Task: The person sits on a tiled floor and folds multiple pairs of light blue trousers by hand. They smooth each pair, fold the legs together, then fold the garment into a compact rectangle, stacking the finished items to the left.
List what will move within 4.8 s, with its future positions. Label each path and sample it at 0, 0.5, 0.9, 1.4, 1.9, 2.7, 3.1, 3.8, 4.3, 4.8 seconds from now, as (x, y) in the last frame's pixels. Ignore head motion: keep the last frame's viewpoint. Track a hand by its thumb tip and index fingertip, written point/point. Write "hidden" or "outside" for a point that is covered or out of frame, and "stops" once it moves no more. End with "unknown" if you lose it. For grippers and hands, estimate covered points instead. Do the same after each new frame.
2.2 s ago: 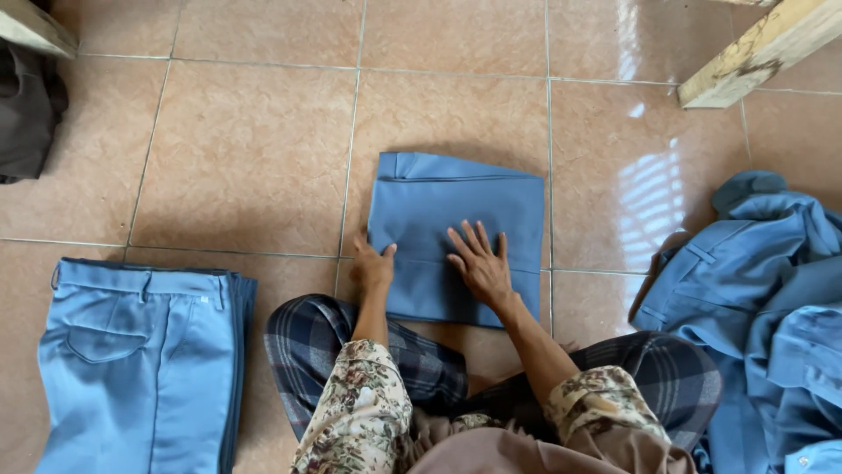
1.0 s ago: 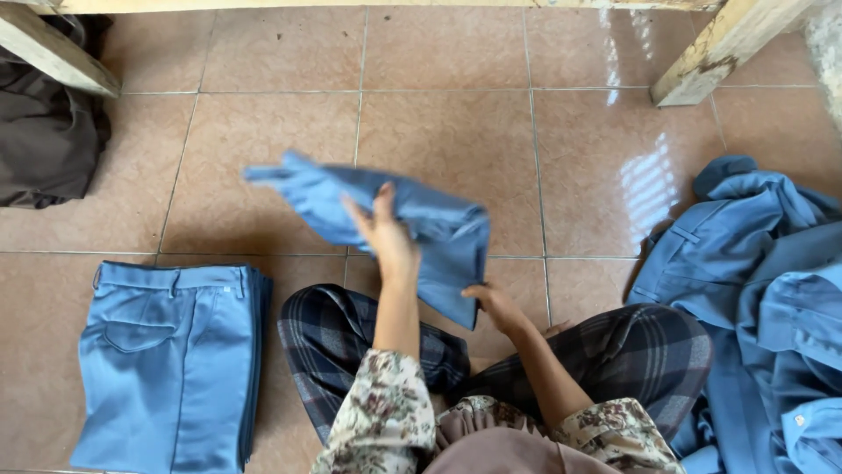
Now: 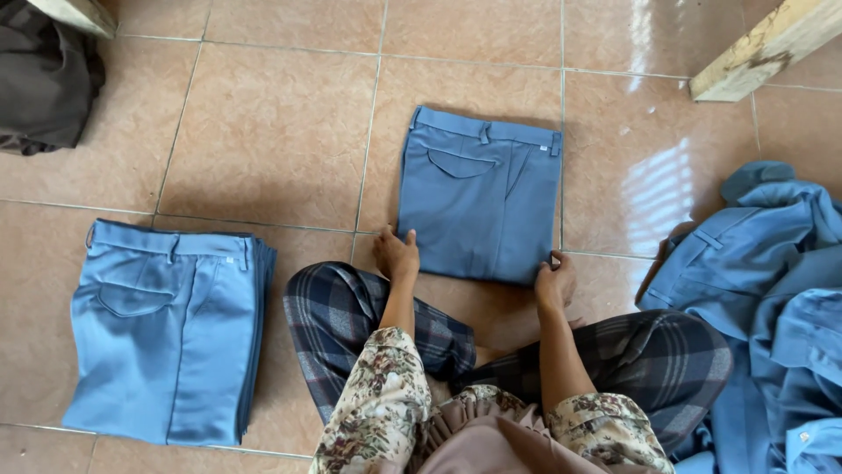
light blue trousers: (480, 198) (480, 202) (480, 203) (480, 202) (483, 204) (469, 213) (476, 246) (124, 340) (168, 337) (163, 312)
left hand: (409, 231)/(393, 229) (407, 232)/(398, 232) (396, 204)/(397, 213) (419, 186)/(400, 183) (418, 209)/(400, 190) (478, 269)/(458, 270) (453, 278)/(438, 262) (102, 435)/(95, 447) (188, 432)/(167, 444) (210, 300)/(160, 301)
right hand: (543, 262)/(552, 252) (555, 267)/(564, 247) (553, 247)/(565, 228) (541, 239)/(554, 217) (523, 233)/(536, 215) (514, 251)/(527, 246) (552, 208)/(548, 214) (173, 229)/(233, 189) (230, 281)/(248, 237) (237, 286)/(219, 249)

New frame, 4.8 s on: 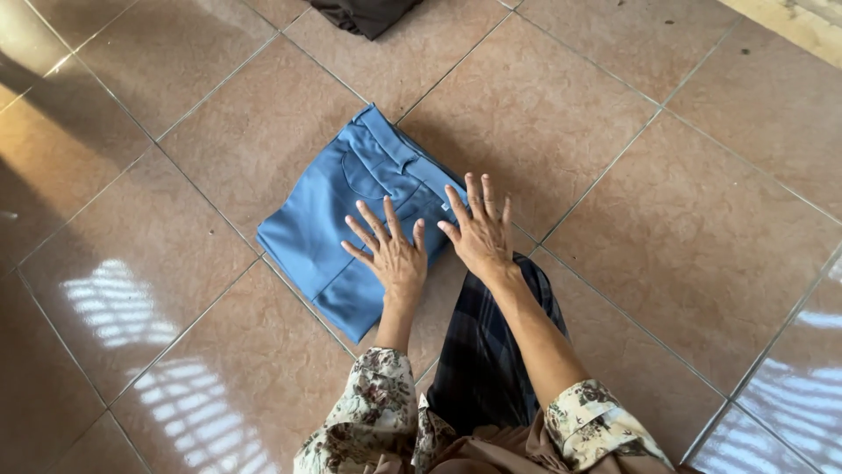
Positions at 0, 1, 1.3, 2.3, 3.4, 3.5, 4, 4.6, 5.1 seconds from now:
left hand: (419, 221)/(384, 199) (726, 338)/(716, 293) outside outside outside outside outside outside outside
right hand: (442, 223)/(449, 186) (753, 338)/(797, 330) outside outside outside outside outside outside outside

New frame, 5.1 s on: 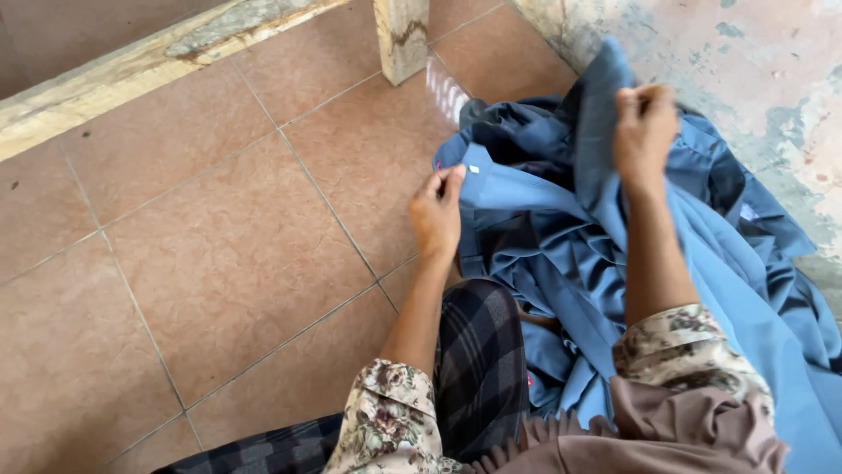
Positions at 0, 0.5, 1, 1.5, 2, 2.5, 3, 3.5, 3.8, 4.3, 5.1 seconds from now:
light blue trousers: (618, 237) (532, 278) (462, 305) (400, 287) (280, 317) (265, 340) (270, 337) (194, 352) (195, 333) (224, 321) (164, 364)
left hand: (460, 171)/(460, 173) (351, 181)/(346, 173) (304, 246)/(301, 277) (234, 266)/(249, 278) (72, 421)/(101, 428) (145, 415)/(165, 419) (292, 362)/(308, 364) (216, 323)/(242, 314) (139, 324)/(163, 316) (223, 359)/(186, 355) (186, 351)/(199, 358)
right hand: (626, 93)/(632, 99) (376, 203)/(368, 196) (333, 263)/(336, 263) (372, 302)/(360, 301) (339, 357)/(289, 350) (333, 342)/(319, 314) (363, 297)/(369, 291) (315, 293)/(306, 279) (339, 301)/(336, 294) (365, 322)/(338, 273) (385, 341)/(384, 324)

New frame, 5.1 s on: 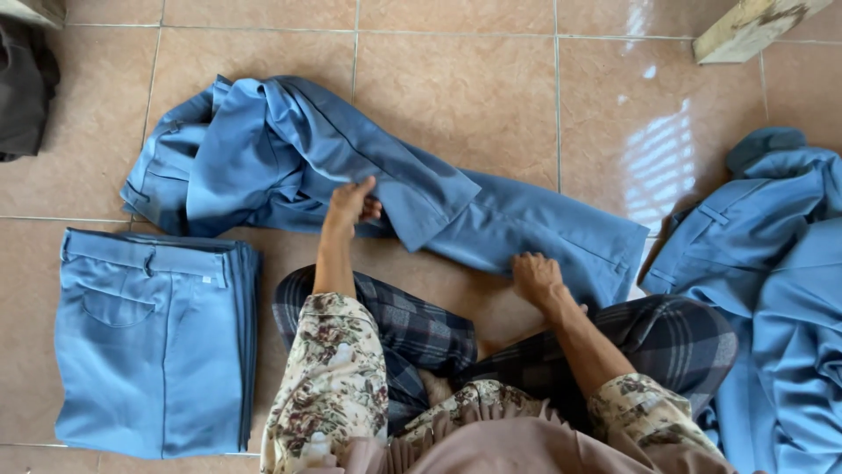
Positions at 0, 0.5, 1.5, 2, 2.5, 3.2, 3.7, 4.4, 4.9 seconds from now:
light blue trousers: (368, 178) (357, 171) (357, 177) (358, 194) (372, 166) (355, 169) (358, 184) (364, 193) (365, 193)
left hand: (372, 178)/(372, 190) (330, 116)/(329, 106) (400, 216)/(398, 215) (333, 184)/(306, 177) (174, 153)/(168, 157) (304, 192)/(301, 216) (265, 225)/(240, 224) (352, 250)/(338, 212) (332, 238)/(312, 224)
right hand: (512, 282)/(519, 267) (614, 153)/(620, 136) (705, 180)/(709, 161) (638, 221)/(669, 212) (691, 183)/(701, 174) (635, 214)/(652, 217) (631, 239)/(644, 241) (607, 225)/(634, 212) (568, 230)/(578, 207)

